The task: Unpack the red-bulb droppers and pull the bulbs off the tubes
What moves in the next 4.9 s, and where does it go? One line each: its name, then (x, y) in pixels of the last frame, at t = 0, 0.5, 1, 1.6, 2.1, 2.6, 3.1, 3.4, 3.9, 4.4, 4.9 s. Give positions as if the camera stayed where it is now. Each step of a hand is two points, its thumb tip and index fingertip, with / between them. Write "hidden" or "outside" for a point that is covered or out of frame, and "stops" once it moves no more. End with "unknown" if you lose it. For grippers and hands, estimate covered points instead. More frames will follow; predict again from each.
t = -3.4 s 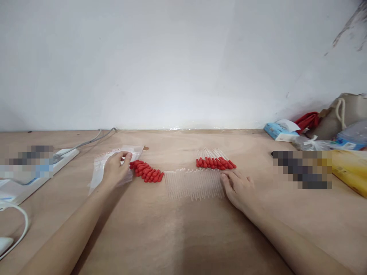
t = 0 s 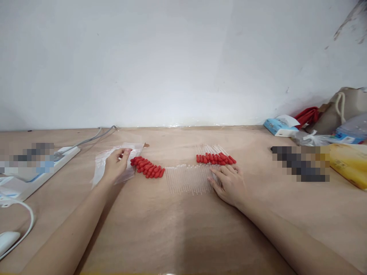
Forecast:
red rubber bulb: (198, 159) (198, 158) (201, 155) (185, 187) (189, 195) (161, 173) (137, 150) (136, 153) (133, 160) hidden hidden
clear dropper tube: hidden hidden (205, 148) (203, 184) (202, 196) (222, 166) (220, 177) (216, 178) hidden hidden hidden
red rubber bulb: hidden hidden hidden (189, 161) (189, 161) (189, 161) (189, 161) (189, 161) (189, 161) (190, 159) (180, 168)
left hand: (130, 150)/(132, 151) (201, 164)/(196, 161) (202, 157)/(198, 159) (183, 190)/(181, 191) (191, 197)/(191, 194) (157, 176)/(162, 171) (138, 153)/(135, 149) (138, 155)/(134, 154) (129, 149)/(129, 155) (194, 160)/(185, 163) (182, 167)/(179, 168)
right hand: (211, 177)/(211, 170) (221, 170)/(221, 170) (224, 168)/(224, 171) (206, 191)/(204, 175) (200, 195)/(197, 193) (227, 171)/(222, 164) (224, 172)/(219, 170) (220, 174)/(215, 170) (218, 177)/(215, 171) (226, 171)/(221, 169) (221, 175)/(223, 161)

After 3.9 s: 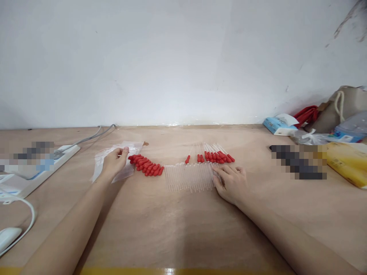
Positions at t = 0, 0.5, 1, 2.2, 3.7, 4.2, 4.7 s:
red rubber bulb: (188, 159) (188, 158) (178, 166) (173, 190) (133, 151) hidden hidden
clear dropper tube: (191, 149) (191, 149) (191, 155) (210, 185) (219, 176) hidden hidden
red rubber bulb: (198, 158) (198, 158) (198, 158) (198, 158) (198, 158) (199, 156) (192, 153)
left hand: (128, 148)/(128, 153) (192, 158)/(184, 162) (181, 165)/(177, 166) (172, 193)/(176, 192) (139, 148)/(137, 150) (204, 160)/(196, 156) (194, 155)/(194, 155)
right hand: (216, 175)/(213, 169) (224, 169)/(219, 167) (218, 173)/(221, 159) (211, 187)/(207, 184) (220, 170)/(220, 169) (229, 163)/(228, 171) (227, 163)/(226, 168)

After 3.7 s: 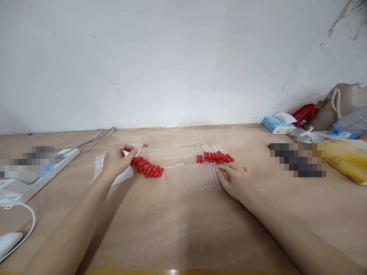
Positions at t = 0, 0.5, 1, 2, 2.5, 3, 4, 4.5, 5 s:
red rubber bulb: (198, 159) (199, 157) (192, 154) (183, 195) (185, 205) (161, 173) (143, 161) hidden hidden
clear dropper tube: hidden hidden (192, 145) (197, 197) (200, 206) (219, 177) (220, 177) hidden hidden
red rubber bulb: hidden hidden (201, 159) (201, 159) (201, 159) (201, 159) (201, 159) (201, 158) (195, 171)
left hand: (138, 151)/(137, 152) (204, 161)/(196, 157) (193, 155)/(193, 155) (182, 197)/(185, 194) (183, 207)/(185, 206) (157, 175)/(161, 172) (155, 157)/(153, 157) (200, 154)/(196, 160) (196, 150)/(193, 151)
right hand: (219, 170)/(219, 169) (228, 163)/(228, 171) (227, 163)/(225, 168) (197, 195)/(196, 194) (201, 203)/(199, 203) (222, 181)/(217, 177) (221, 173)/(219, 168) (220, 174)/(221, 169) (225, 169)/(224, 165)

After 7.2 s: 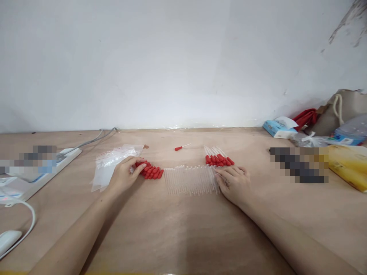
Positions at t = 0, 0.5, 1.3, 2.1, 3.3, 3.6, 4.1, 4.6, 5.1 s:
red rubber bulb: (178, 148) (178, 148) (181, 148) (189, 202) (153, 156) (140, 152) (133, 158) (146, 155) (175, 145)
clear dropper tube: (188, 144) (188, 144) (193, 142) (203, 202) (220, 176) (217, 179) hidden hidden hidden
left hand: (145, 164)/(146, 163) (162, 157)/(163, 155) (180, 151)/(178, 151) (185, 202)/(187, 201) (149, 164)/(149, 155) (139, 156)/(135, 150) (144, 160)/(143, 160) (152, 159)/(148, 159) (159, 154)/(151, 156)
right hand: (219, 174)/(216, 171) (212, 181)/(214, 170) (220, 175)/(226, 158) (203, 203)/(204, 205) (223, 175)/(220, 171) (217, 180)/(218, 172) stops

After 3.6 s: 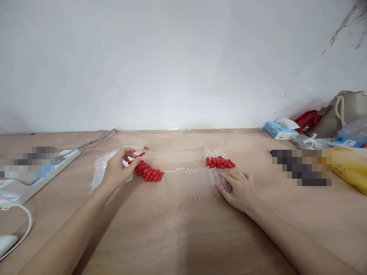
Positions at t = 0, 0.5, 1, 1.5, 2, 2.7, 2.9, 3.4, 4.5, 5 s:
red rubber bulb: (140, 155) (133, 161) (146, 158) (174, 147) stops
red rubber bulb: hidden hidden hidden (208, 161) (208, 160) (186, 175) (182, 192) (185, 198) (161, 166) (154, 162)
clear dropper tube: hidden hidden hidden hidden (206, 152) (199, 164) (201, 194) (202, 200) (232, 176) (232, 183)
left hand: (139, 158)/(135, 152) (144, 162)/(143, 162) (152, 161)/(149, 161) (159, 155)/(151, 158) (211, 163)/(202, 163) (183, 179)/(184, 176) (177, 193)/(179, 190) (181, 199)/(183, 195) (158, 169)/(164, 165) (160, 164)/(155, 166)
right hand: (218, 183)/(219, 174) (219, 181)/(221, 175) (220, 181)/(221, 175) (220, 180)/(221, 175) (221, 179)/(221, 174) (219, 182)/(227, 161) (209, 193)/(209, 174) (202, 200)/(197, 193) (233, 175)/(228, 171) (236, 177)/(234, 177)

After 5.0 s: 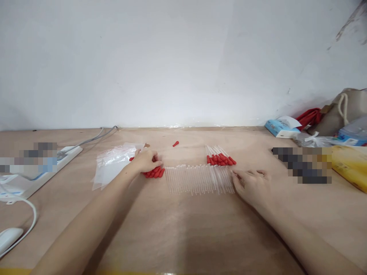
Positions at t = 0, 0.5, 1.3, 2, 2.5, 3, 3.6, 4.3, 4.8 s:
red rubber bulb: (209, 160) (208, 158) (202, 153) (199, 193) (204, 196) (202, 206) (229, 171) (233, 171) (234, 172)
clear dropper tube: hidden (207, 150) (202, 143) (204, 173) (192, 195) (188, 205) (175, 180) (171, 180) (170, 182)
left hand: (161, 161)/(156, 162) (208, 159)/(203, 162) (203, 153)/(202, 157) (198, 192)/(198, 197) (187, 192)/(192, 189) (182, 204)/(186, 205) (162, 186)/(172, 180) (170, 185)/(174, 181) (177, 194)/(178, 181)
right hand: (236, 174)/(235, 174) (243, 168)/(238, 166) (236, 171)/(232, 169) (207, 190)/(204, 189) (206, 197)/(203, 196) (207, 206)/(204, 203) (233, 175)/(229, 172) (232, 172)/(232, 171) (238, 167)/(236, 166)

